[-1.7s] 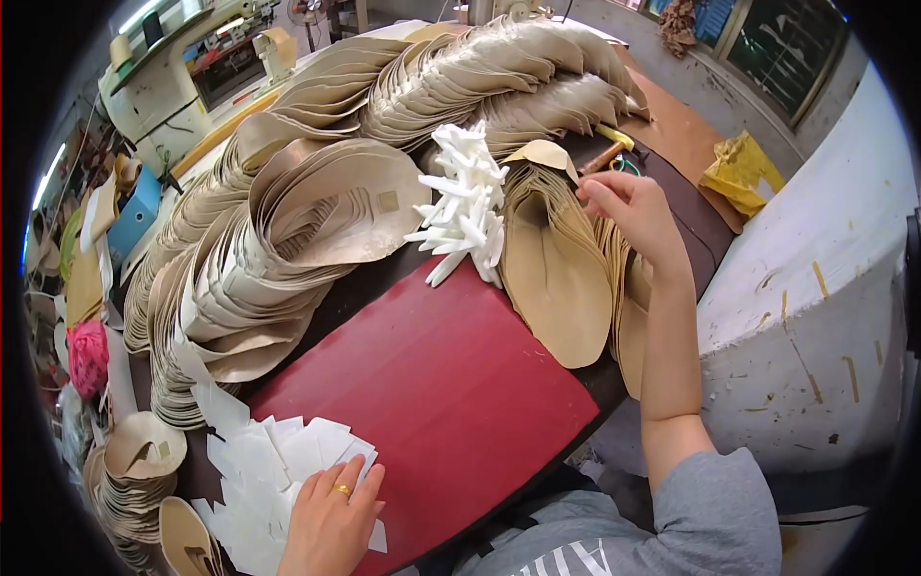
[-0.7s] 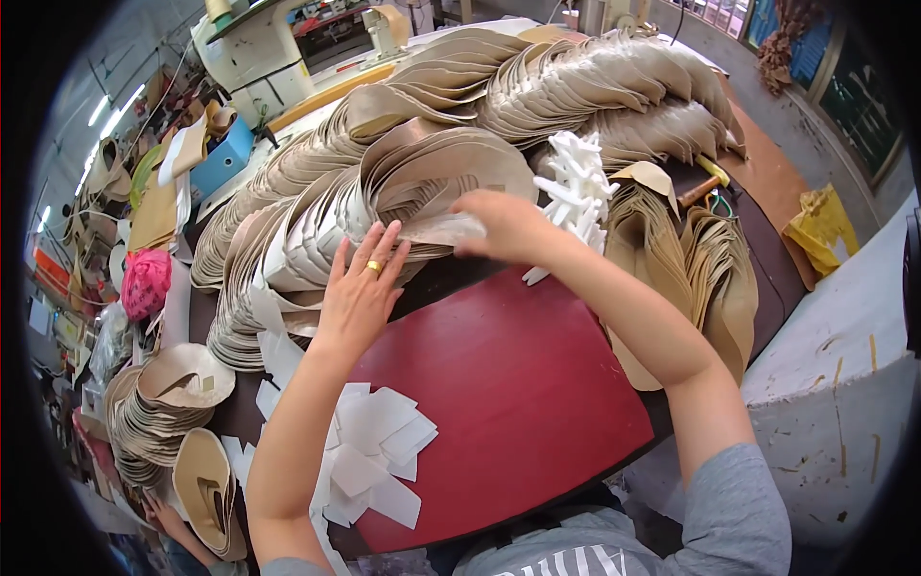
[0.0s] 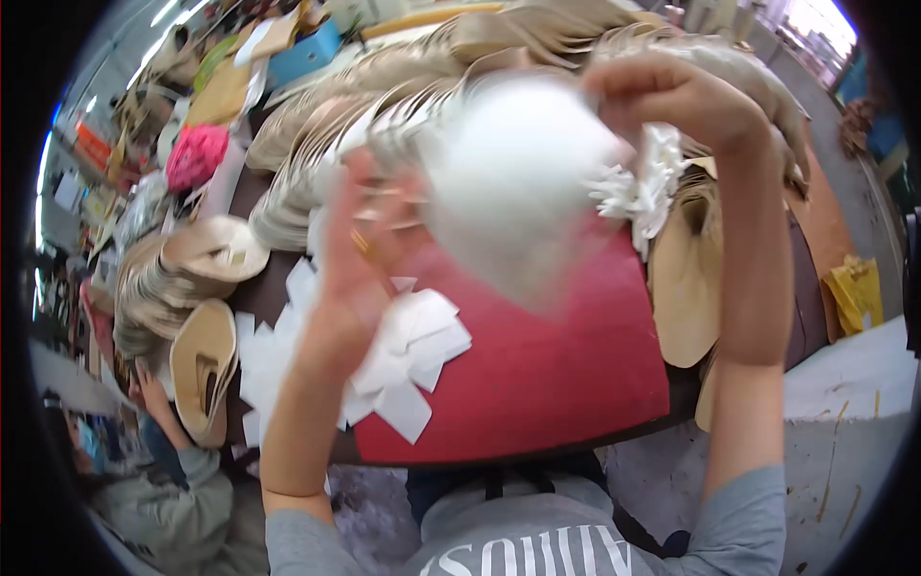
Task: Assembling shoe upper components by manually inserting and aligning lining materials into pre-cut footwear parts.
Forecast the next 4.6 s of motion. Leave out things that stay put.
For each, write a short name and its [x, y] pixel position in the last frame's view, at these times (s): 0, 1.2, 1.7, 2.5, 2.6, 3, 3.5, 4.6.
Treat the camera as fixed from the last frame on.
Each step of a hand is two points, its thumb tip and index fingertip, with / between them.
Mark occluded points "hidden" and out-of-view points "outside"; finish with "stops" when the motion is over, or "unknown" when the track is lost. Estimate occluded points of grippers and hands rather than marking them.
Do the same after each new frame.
cream patterned shoe upper: [518, 180] [500, 334] [500, 334] [510, 285] [489, 263] [445, 255] [451, 264] [418, 278]
flat white reinforcement sheet: hidden [313, 426] [386, 484] [645, 416] [647, 394] [440, 366] [437, 360] [399, 415]
left hand: [406, 305]/[382, 180] [301, 424]/[290, 405] [399, 497]/[403, 479] [470, 417]/[463, 343] [449, 395]/[445, 326] [388, 428]/[399, 365] [413, 398]/[431, 349] [393, 393]/[401, 378]
right hand: [608, 109]/[576, 104] [332, 431]/[327, 427] [396, 480]/[381, 462] [623, 420]/[611, 397] [622, 429]/[637, 393] [465, 414]/[493, 366] [457, 411]/[456, 368] [438, 397]/[425, 373]

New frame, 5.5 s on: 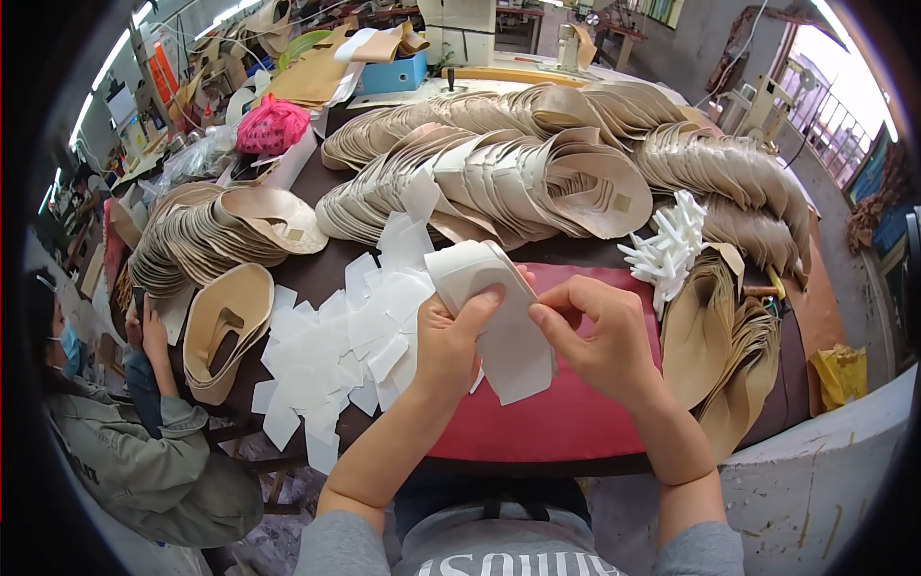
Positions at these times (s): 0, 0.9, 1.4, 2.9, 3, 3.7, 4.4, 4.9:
cream patterned shoe upper: [475, 281] [545, 300] [551, 321] [547, 367] [549, 357] [601, 300] [615, 297] [624, 300]
flat white reinforcement sheet: [512, 334] [521, 316] [514, 367] hidden hidden hidden hidden [626, 318]
small white foam strip: hidden hidden hidden hidden hidden hidden [697, 206] [648, 315]
left hand: [499, 301]/[496, 270] [479, 302]/[481, 292] [517, 326]/[525, 316] [602, 328]/[594, 309] [604, 330]/[596, 311] [610, 374]/[626, 370] [601, 344]/[628, 326] [606, 306]/[624, 289]
right hand: [545, 320]/[546, 317] [614, 296]/[609, 301] [574, 332]/[574, 321] [647, 319]/[638, 327] [656, 314]/[643, 326] [721, 248]/[720, 237] [692, 215]/[695, 222] [665, 310]/[671, 288]

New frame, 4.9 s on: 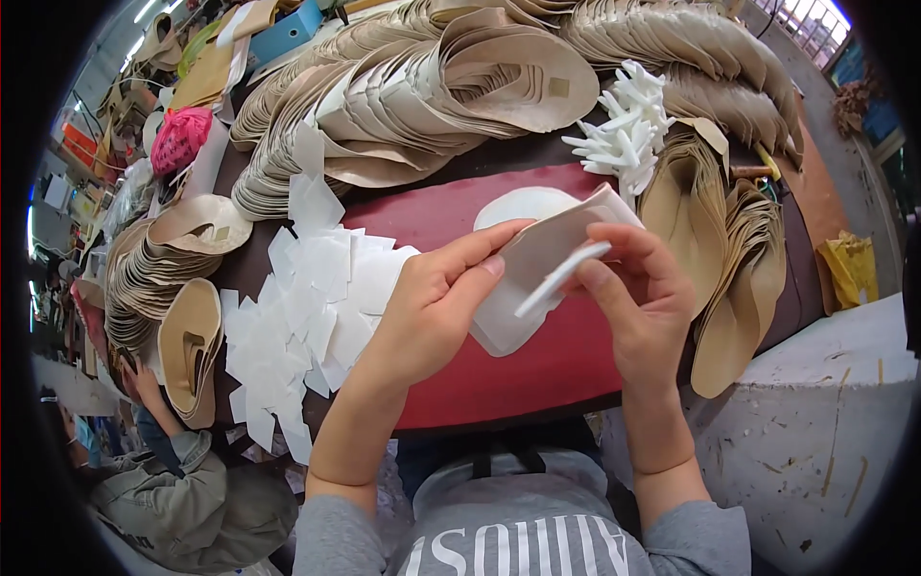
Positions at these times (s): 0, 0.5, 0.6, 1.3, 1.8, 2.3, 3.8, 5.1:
cream patterned shoe upper: [540, 245] [548, 242] [551, 234] [548, 256] [541, 264] [531, 317] [521, 345] [521, 345]
flat white reinforcement sheet: [525, 288] [532, 300] [540, 305] [567, 279] [583, 276] [599, 397] hidden hidden
small white foam strip: [563, 279] [539, 249] [539, 247] [560, 247] [597, 235] [565, 328] hidden hidden
tan shoe lining: [685, 216] [685, 216] [685, 216] [685, 216] [685, 216] [685, 216] [671, 275] [547, 327]
left hand: [491, 273]/[525, 235] [507, 279]/[533, 242] [524, 276]/[537, 239] [530, 276]/[535, 243] [513, 324]/[513, 289] [556, 383]/[575, 364] [652, 314]/[631, 306] [519, 367]/[500, 351]
right hand: [592, 267]/[601, 225] [565, 256]/[576, 228] [565, 254]/[577, 225] [601, 250]/[608, 217] [615, 262]/[620, 242] [644, 361]/[641, 326] [717, 321]/[727, 311] [594, 352]/[593, 334]

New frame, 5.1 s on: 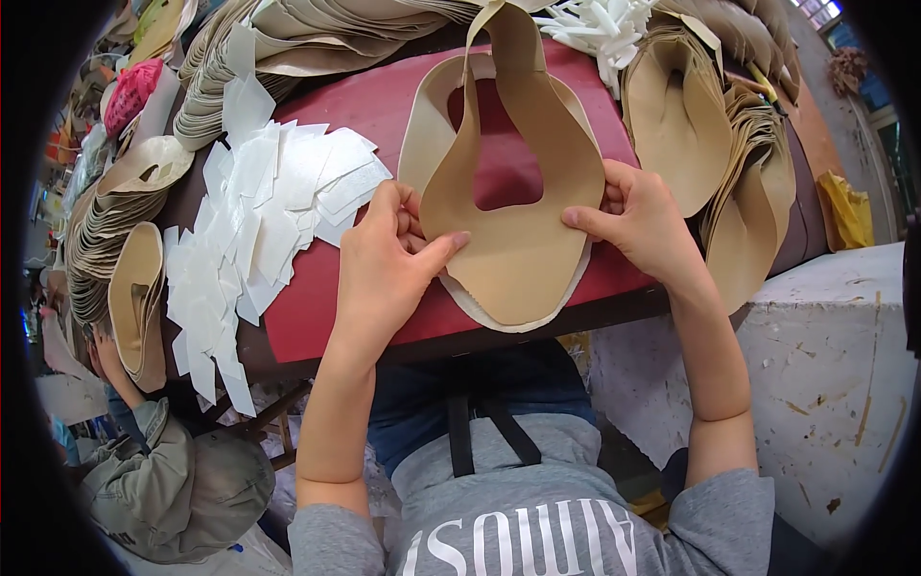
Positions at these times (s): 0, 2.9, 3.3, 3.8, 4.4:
cream patterned shoe upper: [429, 158] [401, 187] [427, 178] [467, 183] [553, 197]
tan shoe lining: [511, 216] [437, 238] [441, 225] [490, 167] [609, 120]
left hand: [458, 240]/[426, 217] [522, 317]/[513, 278] [535, 282]/[523, 240] [557, 257]/[552, 227] [595, 213]/[592, 186]
right hand: [575, 220]/[571, 194] [574, 214]/[561, 192] [577, 208]/[570, 188] [609, 188]/[609, 174] [639, 170]/[647, 154]

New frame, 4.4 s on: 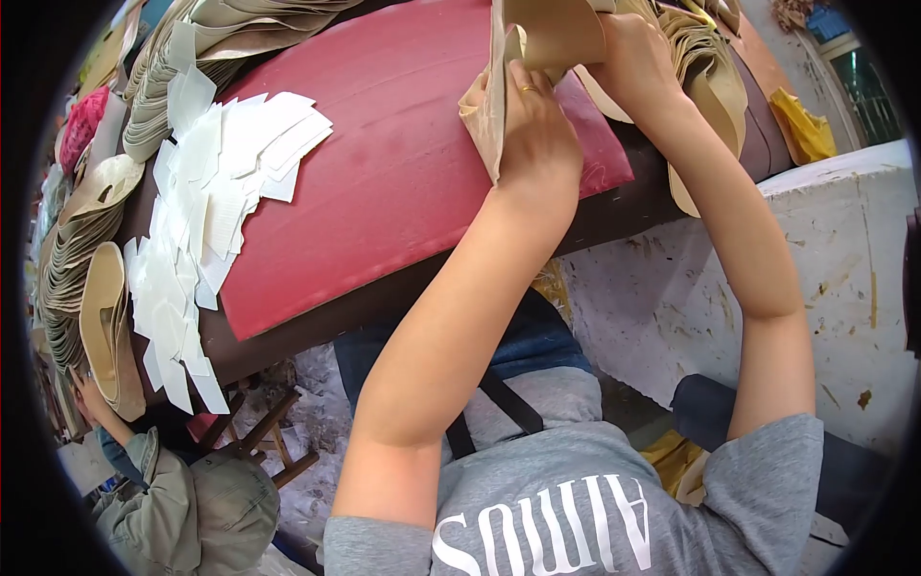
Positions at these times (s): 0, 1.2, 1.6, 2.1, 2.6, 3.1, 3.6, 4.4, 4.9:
cream patterned shoe upper: [497, 94] [508, 72] [610, 78] [590, 47] [243, 189] [229, 225] [235, 235] [264, 193] [279, 198]
tan shoe lining: [547, 40] hidden [604, 35] [473, 78] [347, 229] [298, 179] [281, 223] [325, 205] [337, 195]
left hand: [545, 106]/[536, 82] [495, 126]/[492, 124] [500, 124]/[494, 120] [538, 95]/[531, 102] [248, 288]/[255, 258] [285, 318]/[249, 261] [270, 305]/[243, 258] [328, 310]/[321, 237] [257, 322]/[243, 262]
right hand: [581, 52]/[585, 38] [554, 87]/[572, 90] [568, 82]/[578, 65] [561, 73]/[570, 44] [430, 233]/[373, 195] [344, 213]/[318, 199] [312, 230]/[285, 219] [408, 240]/[355, 202] [419, 277]/[376, 191]

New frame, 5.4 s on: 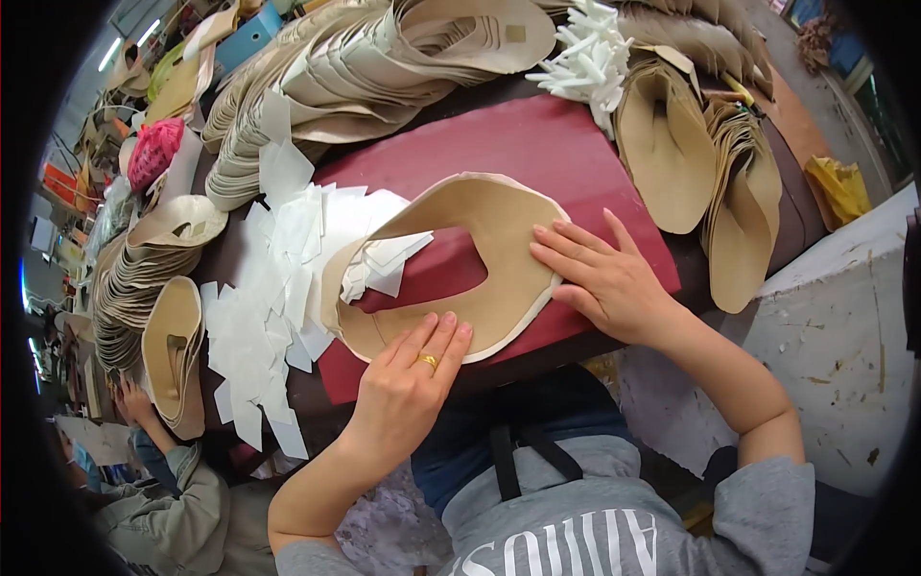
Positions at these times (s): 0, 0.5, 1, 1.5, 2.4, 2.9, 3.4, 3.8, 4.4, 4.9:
cream patterned shoe upper: [439, 266] [413, 377] [477, 396] [441, 290] [413, 277] [457, 254] [184, 492] [165, 403] [174, 358] [141, 318]
tan shoe lining: [482, 266] [438, 464] [431, 332] [430, 251] [409, 272] [451, 243] [161, 472] [159, 395] [172, 348] [141, 308]
left hand: [445, 359]/[461, 325] [321, 317]/[313, 332] [407, 353]/[392, 351] [414, 402]/[420, 389] [421, 420]/[416, 403] [457, 402]/[455, 398] [290, 515]/[282, 505] [187, 451]/[181, 445] [145, 386]/[144, 382] [228, 231]/[224, 184]
right hand: [551, 300]/[542, 244] [589, 226]/[571, 194] [553, 340]/[496, 296] [546, 356]/[534, 354] [491, 394]/[460, 379] [508, 388]/[490, 386] [590, 445]/[595, 435] [494, 396]/[496, 392] [440, 136]/[443, 128] [489, 51]/[482, 50]

